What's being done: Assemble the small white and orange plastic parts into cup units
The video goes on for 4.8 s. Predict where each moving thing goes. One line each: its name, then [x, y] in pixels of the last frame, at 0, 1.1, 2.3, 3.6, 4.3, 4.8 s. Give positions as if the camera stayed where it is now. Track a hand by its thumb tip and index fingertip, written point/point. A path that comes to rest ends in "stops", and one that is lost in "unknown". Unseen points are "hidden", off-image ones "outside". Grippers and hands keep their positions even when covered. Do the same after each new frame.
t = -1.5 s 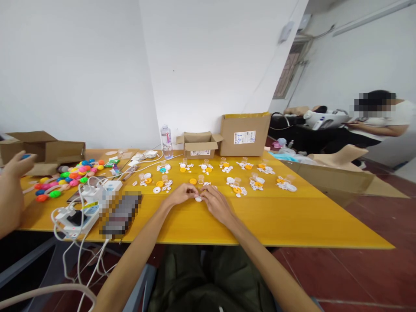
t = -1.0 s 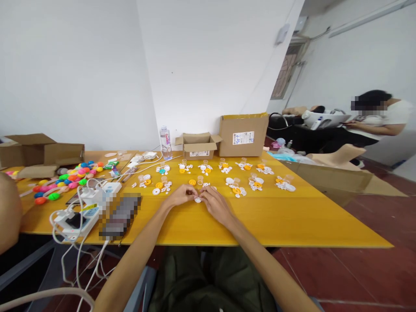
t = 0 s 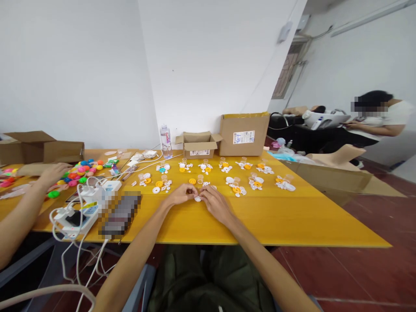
left hand: [198, 197]/[196, 199] [195, 187]/[191, 190] [197, 194]/[196, 195] stops

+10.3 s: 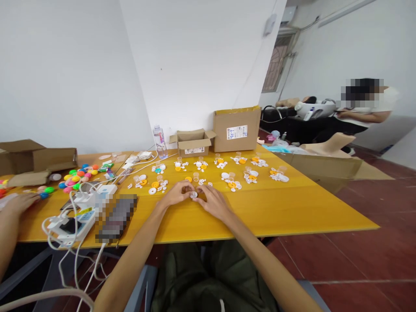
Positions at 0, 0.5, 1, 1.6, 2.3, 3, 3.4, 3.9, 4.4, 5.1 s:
left hand: [194, 193]/[193, 195] [185, 191]/[189, 189] [196, 201]/[191, 195] [192, 198]/[191, 195] stops
right hand: [195, 198]/[195, 194] [201, 187]/[195, 188] [195, 187]/[191, 187] [194, 186]/[190, 188] [197, 190]/[191, 192] [197, 192]/[190, 193] [197, 193]/[190, 193] stops

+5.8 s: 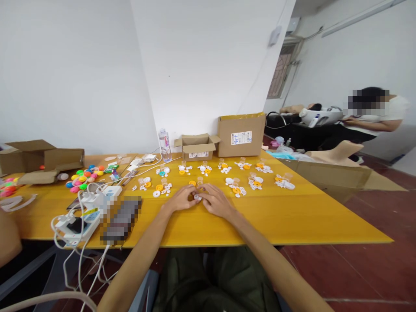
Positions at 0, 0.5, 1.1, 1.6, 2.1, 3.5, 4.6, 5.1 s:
right hand: [203, 198]/[193, 198] [203, 198]/[194, 198] [201, 198]/[193, 197] [199, 195]/[195, 198] [199, 195]/[194, 198] [198, 196]/[193, 197] [212, 184]/[209, 186] [206, 188]/[201, 187]

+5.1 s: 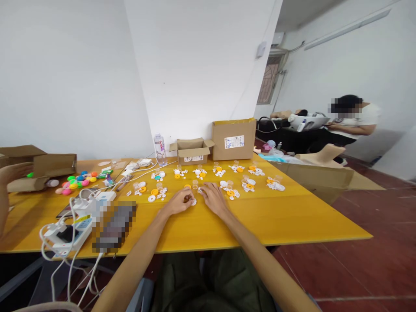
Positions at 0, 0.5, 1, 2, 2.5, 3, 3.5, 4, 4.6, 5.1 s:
left hand: [192, 201]/[192, 203] [192, 201]/[192, 204] [194, 201]/[192, 203] [183, 194]/[189, 187] [183, 194]/[189, 184] [190, 198]/[193, 193] [193, 204]/[191, 202] stops
right hand: [201, 192]/[197, 191] [201, 193]/[196, 194] [201, 192]/[198, 195] [204, 190]/[199, 190] [194, 203]/[189, 198] [195, 202]/[192, 202] stops

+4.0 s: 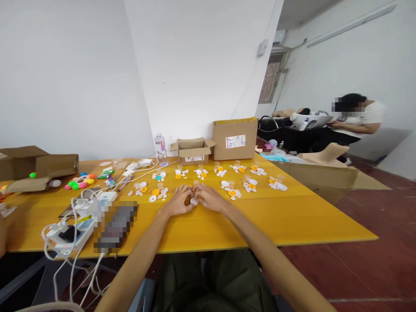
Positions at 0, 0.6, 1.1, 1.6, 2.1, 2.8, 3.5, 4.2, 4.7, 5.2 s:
left hand: [194, 205]/[193, 202] [195, 205]/[193, 202] [196, 204]/[194, 202] [196, 204]/[194, 201] [195, 204]/[195, 201] [195, 204]/[195, 200] [195, 203]/[195, 201] [185, 197]/[192, 187] [188, 191]/[189, 193] [191, 188]/[190, 193]
right hand: [195, 201]/[193, 203] [195, 200]/[194, 203] [195, 200]/[195, 202] [197, 199]/[194, 202] [196, 199]/[192, 202] [196, 201]/[192, 203] [198, 196]/[196, 201] [205, 198]/[200, 200] [203, 199]/[199, 201] [201, 200]/[198, 202]

